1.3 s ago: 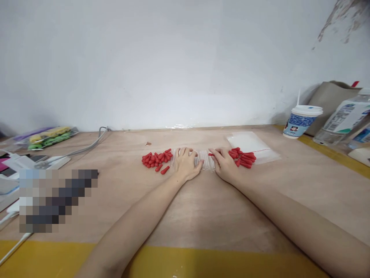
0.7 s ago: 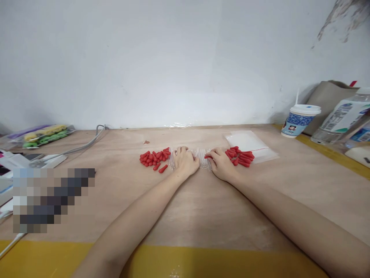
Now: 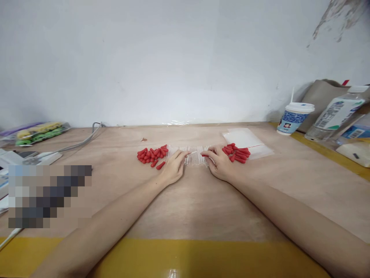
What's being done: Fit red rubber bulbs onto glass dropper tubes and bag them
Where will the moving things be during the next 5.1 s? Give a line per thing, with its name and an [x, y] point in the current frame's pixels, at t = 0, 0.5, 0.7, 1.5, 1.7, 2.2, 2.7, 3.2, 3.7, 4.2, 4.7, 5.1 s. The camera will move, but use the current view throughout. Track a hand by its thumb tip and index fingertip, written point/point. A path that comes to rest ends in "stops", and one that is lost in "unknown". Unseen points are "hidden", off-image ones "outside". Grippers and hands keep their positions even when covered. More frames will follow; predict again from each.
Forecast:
red rubber bulb: [204, 155] [202, 158] [201, 160] [200, 160] [200, 160] [201, 164] [200, 161] [203, 161] [202, 163] [202, 156] [210, 136] [208, 138]
glass dropper tube: [190, 153] [194, 159] [194, 160] [195, 161] [196, 162] [197, 164] [196, 162] [195, 163] [195, 164] [194, 159] [212, 147] hidden
left hand: [184, 159]/[191, 153] [189, 162]/[194, 160] [190, 163]/[194, 160] [190, 164]/[196, 162] [191, 164]/[197, 162] [190, 167]/[197, 164] [192, 165]/[196, 161] [189, 164]/[192, 163] [191, 166]/[194, 165] [191, 163]/[193, 161] [171, 161]/[166, 159] [168, 166]/[159, 165]
right hand: [208, 157]/[202, 154] [203, 162]/[199, 159] [202, 164]/[196, 162] [203, 163]/[199, 162] [203, 163]/[199, 163] [202, 166]/[200, 166] [204, 164]/[202, 162] [204, 163]/[203, 165] [201, 166]/[201, 167] [200, 160]/[198, 156] [210, 135]/[213, 131] [203, 142]/[206, 139]

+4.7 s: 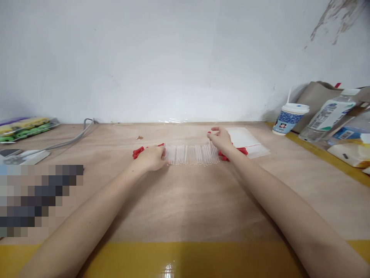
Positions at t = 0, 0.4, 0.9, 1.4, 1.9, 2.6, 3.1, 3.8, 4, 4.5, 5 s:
red rubber bulb: [210, 135] [208, 137] [206, 141] [204, 144] stops
glass dropper tube: [210, 146] hidden hidden hidden hidden hidden [205, 153] stops
glass dropper tube: hidden hidden hidden hidden hidden [204, 151] [199, 159] [198, 160] [198, 162] stops
left hand: [169, 160]/[164, 158] [165, 165]/[156, 165] [159, 163]/[154, 167] [187, 159]/[187, 157] [192, 167]/[193, 165] [190, 163]/[192, 162] [189, 163]/[192, 161] [189, 162]/[191, 160] [191, 164]/[193, 164] stops
right hand: [209, 134]/[211, 130] [201, 141]/[203, 138] [195, 152]/[198, 152] [196, 153]/[199, 152] [198, 153]/[202, 153] [203, 150]/[199, 146] [206, 162]/[201, 161] [205, 164]/[200, 162] [204, 165]/[199, 164] [205, 166]/[200, 165] [204, 164]/[203, 167]

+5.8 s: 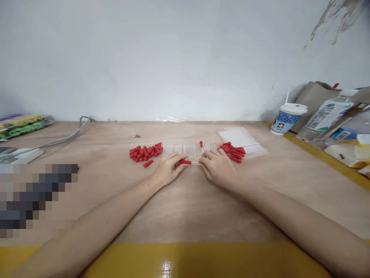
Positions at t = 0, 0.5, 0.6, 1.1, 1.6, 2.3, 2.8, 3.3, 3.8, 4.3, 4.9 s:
red rubber bulb: [186, 162] [199, 141] [198, 142] [196, 143] stops
glass dropper tube: [197, 163] [203, 150] [201, 151] [198, 152] stops
red rubber bulb: hidden hidden hidden hidden hidden [215, 136] [201, 157] [199, 160] [199, 165] [201, 160] [203, 162]
glass dropper tube: hidden hidden hidden hidden hidden hidden [185, 157] [190, 160] [192, 165] stops
left hand: [186, 164]/[188, 158] [183, 161]/[183, 156] [183, 161]/[182, 156] [183, 162]/[183, 160] [182, 157]/[180, 154] [185, 150]/[182, 151] [180, 159]/[182, 158] [184, 164]/[188, 161] [183, 166]/[191, 164] [186, 163]/[189, 159] [186, 165]/[189, 164]
right hand: [201, 162]/[202, 165] [201, 148]/[205, 154] [200, 149]/[204, 155] [224, 141]/[223, 142] [226, 146]/[224, 149] [217, 135]/[216, 137] [202, 158]/[196, 157] [199, 162]/[194, 160] [198, 167]/[195, 166] [200, 162]/[197, 160] [200, 163]/[199, 164]

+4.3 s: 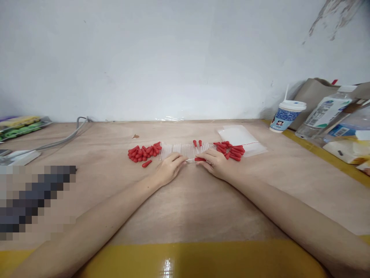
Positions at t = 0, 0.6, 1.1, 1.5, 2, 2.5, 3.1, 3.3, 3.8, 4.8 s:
red rubber bulb: [199, 159] [202, 161] [204, 151] [204, 135] [197, 141] stops
glass dropper tube: [190, 160] [191, 162] [193, 156] [204, 146] [198, 150] hidden hidden hidden [198, 151] [198, 151]
red rubber bulb: hidden hidden hidden hidden hidden hidden [225, 142] [222, 144] [215, 143] [201, 157]
glass dropper tube: hidden hidden hidden hidden hidden hidden hidden hidden [187, 148] [190, 158]
left hand: [185, 162]/[188, 159] [185, 164]/[188, 163] [188, 164]/[189, 158] [186, 165]/[187, 161] [184, 163]/[185, 159] [197, 151]/[192, 144] [195, 149]/[187, 151] [193, 147]/[187, 153] [186, 150]/[183, 154] [179, 161]/[187, 159]
right hand: [199, 162]/[196, 159] [199, 163]/[198, 164] [199, 153]/[199, 146] [201, 129]/[202, 132] [198, 134]/[202, 135] [219, 145]/[219, 149] [222, 143]/[222, 143] [220, 144]/[219, 147] [213, 144]/[212, 144] [200, 159]/[197, 159]

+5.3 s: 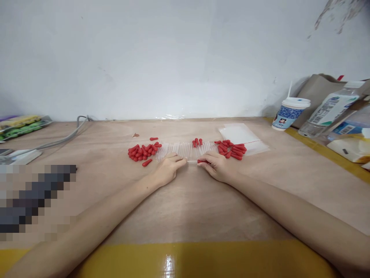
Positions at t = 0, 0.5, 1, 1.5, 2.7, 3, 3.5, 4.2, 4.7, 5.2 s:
red rubber bulb: [202, 161] [204, 159] [202, 162] [203, 159] [194, 140] stops
glass dropper tube: [191, 161] [192, 160] [191, 164] [191, 160] [193, 150] hidden hidden hidden hidden hidden
red rubber bulb: hidden hidden hidden hidden hidden hidden [220, 140] [202, 156] [202, 156] [202, 160]
left hand: [177, 163]/[189, 162] [184, 162]/[185, 162] [186, 164]/[187, 165] [186, 162]/[187, 162] [186, 156]/[186, 155] [193, 150]/[190, 150] [194, 148]/[189, 151] [177, 159]/[184, 157] [180, 160]/[185, 158] [178, 164]/[188, 162]
right hand: [200, 162]/[198, 164] [202, 160]/[200, 160] [199, 165]/[196, 165] [201, 162]/[200, 159] [209, 136]/[209, 137] [222, 139]/[222, 139] [216, 141]/[215, 142] [201, 159]/[197, 159] [201, 159]/[197, 158] [201, 161]/[198, 162]

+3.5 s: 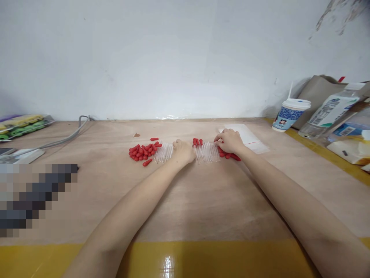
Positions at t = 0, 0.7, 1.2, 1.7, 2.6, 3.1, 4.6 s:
red rubber bulb: [220, 141] [202, 157] [202, 156] [202, 161] [202, 163] [201, 163] [191, 142]
glass dropper tube: hidden [189, 156] [191, 158] [192, 161] [191, 164] [191, 164] [190, 152]
left hand: [194, 149]/[189, 151] [177, 159]/[184, 157] [181, 160]/[186, 159] [178, 164]/[188, 163] [185, 166]/[186, 165] [186, 166]/[188, 166] [186, 152]/[188, 150]
right hand: [216, 141]/[216, 142] [201, 160]/[198, 159] [201, 159]/[198, 158] [201, 162]/[198, 163] [201, 164]/[198, 164] [199, 165]/[196, 165] [226, 141]/[227, 144]

